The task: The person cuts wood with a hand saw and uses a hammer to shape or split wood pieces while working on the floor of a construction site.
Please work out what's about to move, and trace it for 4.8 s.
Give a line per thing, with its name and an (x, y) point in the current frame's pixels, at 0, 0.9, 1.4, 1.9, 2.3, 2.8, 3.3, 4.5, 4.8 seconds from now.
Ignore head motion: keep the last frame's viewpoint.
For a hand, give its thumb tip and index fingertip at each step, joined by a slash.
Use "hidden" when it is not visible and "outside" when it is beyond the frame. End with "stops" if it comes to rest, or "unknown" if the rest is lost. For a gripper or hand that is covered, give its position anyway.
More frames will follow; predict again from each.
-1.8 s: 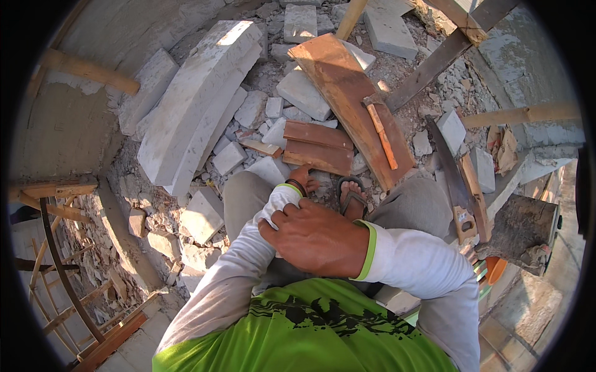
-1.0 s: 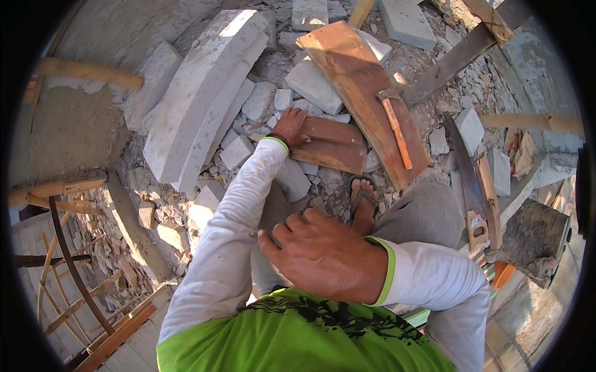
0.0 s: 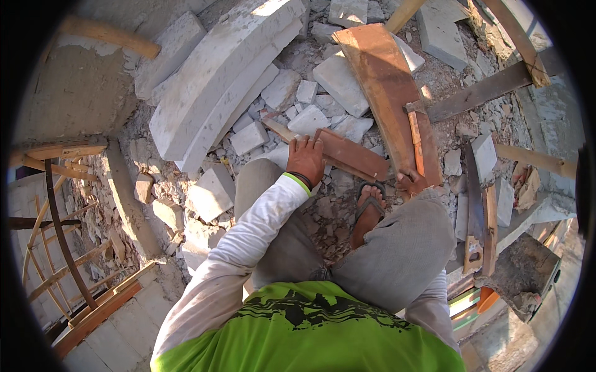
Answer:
short reddish wooden board: (351, 153) (350, 155) (350, 146) (356, 149) (352, 155) (343, 159) (340, 160) (344, 155) (362, 173)
short wooden board with tan face: (348, 164) (361, 141) (360, 119) (350, 127) (346, 134) (336, 141) (337, 131) (361, 121) (359, 142)
left hand: (325, 161)/(320, 141) (332, 142)/(316, 127) (319, 147)/(302, 119) (333, 150)/(303, 115) (333, 150)/(304, 122) (329, 144)/(311, 127) (325, 153)/(315, 138) (312, 141)/(312, 130) (315, 142)/(327, 151)
right hand: (399, 175)/(400, 174) (383, 172)/(382, 170) (396, 151)/(403, 132) (394, 151)/(397, 146) (388, 154)/(386, 151) (365, 181)/(366, 140) (368, 177)/(367, 142) (388, 150)/(388, 138) (400, 167)/(395, 157)

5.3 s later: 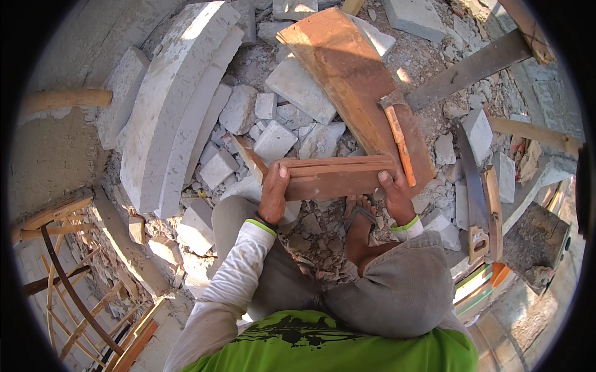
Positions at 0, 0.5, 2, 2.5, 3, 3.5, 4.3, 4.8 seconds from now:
short reddish wooden board: (336, 180) (338, 180) (332, 177) (346, 179) (322, 161) (327, 153) (325, 155) (335, 153)
short wooden board with tan face: (336, 164) (338, 165) (330, 164) (336, 166) (300, 159) (303, 154) (304, 152) (314, 156)
left hand: (284, 167)/(293, 164) (308, 187)/(299, 166) (300, 197)/(288, 162) (338, 201)/(332, 169) (297, 155)/(311, 151) (300, 149)/(311, 145) (301, 142)/(316, 141) (291, 135)/(315, 134)
right hand: (382, 172)/(380, 155) (385, 172)/(382, 155) (376, 182)/(379, 151) (376, 172)/(371, 135) (358, 160)/(355, 136) (340, 172)/(340, 152) (331, 180)/(335, 149) (342, 172)/(337, 143)

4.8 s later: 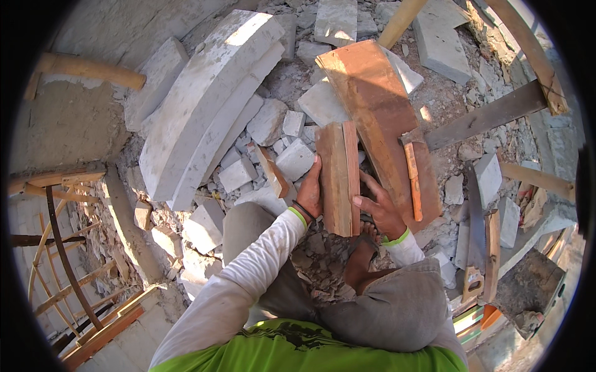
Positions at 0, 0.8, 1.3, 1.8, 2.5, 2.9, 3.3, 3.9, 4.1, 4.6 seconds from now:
hammer with orange handle: (413, 177) (413, 177) (413, 177) (413, 177) (413, 177) (413, 177) (412, 161) (353, 121) (306, 134) (278, 124)
short reddish wooden board: (352, 179) (337, 176) (336, 175) (324, 170) (333, 190) (324, 171) (288, 123) (243, 123) (249, 120) (250, 118)
short wooden board with tan face: (332, 179) (326, 177) (325, 176) (338, 158) (323, 188) (311, 201) stops
left hand: (314, 155)/(336, 158) (319, 160)/(342, 165) (317, 158)/(340, 163) (313, 161)/(335, 160) (328, 191)/(325, 181) (325, 196)/(315, 168) (287, 130)/(276, 121) (239, 121)/(230, 116) (248, 125)/(240, 117) (242, 127)/(233, 120)
right hand: (357, 197)/(355, 170) (342, 196)/(345, 172) (339, 194)/(346, 170) (331, 204)/(346, 167) (333, 210)/(334, 186) (364, 173)/(355, 163) (410, 178)/(422, 171) (363, 144)/(364, 136) (318, 150)/(322, 142) (288, 140)/(297, 135)

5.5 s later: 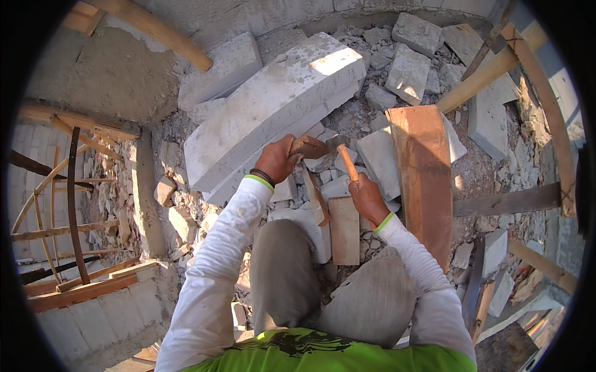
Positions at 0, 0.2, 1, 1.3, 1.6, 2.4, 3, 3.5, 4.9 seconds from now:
hammer with orange handle: (349, 167) (350, 166) (351, 157) (350, 165) (349, 160) (348, 160) (347, 160) (347, 162) (357, 178)
short reddish wooden board: (309, 147) (310, 147) (308, 146) (309, 144) (309, 145) (309, 144) (307, 144) (301, 146) (330, 177)
left hand: (302, 150)/(294, 141) (303, 153)/(296, 144) (301, 154)/(295, 144) (301, 152)/(294, 143) (301, 152)/(294, 143) (301, 152)/(294, 142) (299, 151)/(292, 141) (294, 152)/(287, 142) (333, 212)/(334, 189)

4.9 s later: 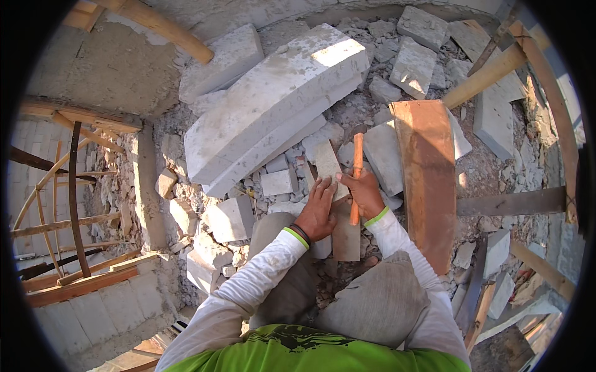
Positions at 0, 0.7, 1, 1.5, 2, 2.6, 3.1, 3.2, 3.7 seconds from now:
hammer with orange handle: (357, 173) (374, 152) (360, 161) (342, 156) (345, 151) (354, 161) (356, 154) (344, 160) (351, 156)
short reddish wooden board: (329, 171) (311, 129) (307, 136) (315, 136) (315, 139) (318, 145) (315, 145) stops
left hand: (332, 207)/(333, 183) (296, 137)/(287, 120) (296, 143)/(291, 129) (306, 143)/(298, 132) (303, 144)/(294, 134) (303, 150)/(298, 141) (302, 149)/(296, 140) (304, 149)/(298, 141) (303, 145)/(296, 135)
right hand: (340, 175)/(347, 175) (361, 168)/(367, 166) (352, 176)/(358, 174) (349, 172)/(355, 169) (341, 165)/(350, 168) (347, 168)/(354, 174) (343, 166)/(350, 171) (344, 174)/(350, 181) (343, 169)/(351, 175)

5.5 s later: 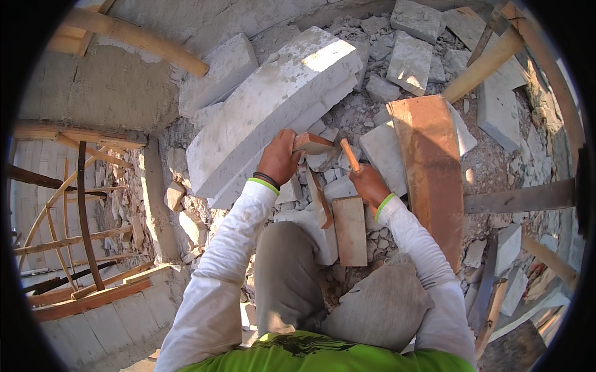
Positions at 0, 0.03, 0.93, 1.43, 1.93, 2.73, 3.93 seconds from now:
hammer with orange handle: (352, 160) (349, 159) (357, 161) (371, 211) stops
short reddish wooden board: (314, 144) (311, 144) (312, 142) (307, 137) (303, 147) (321, 159) (323, 144)
left hand: (300, 149)/(291, 139) (299, 148)/(291, 139) (300, 149)/(291, 137) (300, 137)/(290, 126) (270, 150)/(280, 148) (285, 167)/(293, 156) (289, 153)/(295, 153)
right hand: (346, 170)/(352, 176) (346, 170)/(352, 176) (352, 176)/(358, 178) (376, 218)/(378, 202) (437, 281)/(443, 264) (442, 304)/(447, 290) (364, 261)/(374, 261)

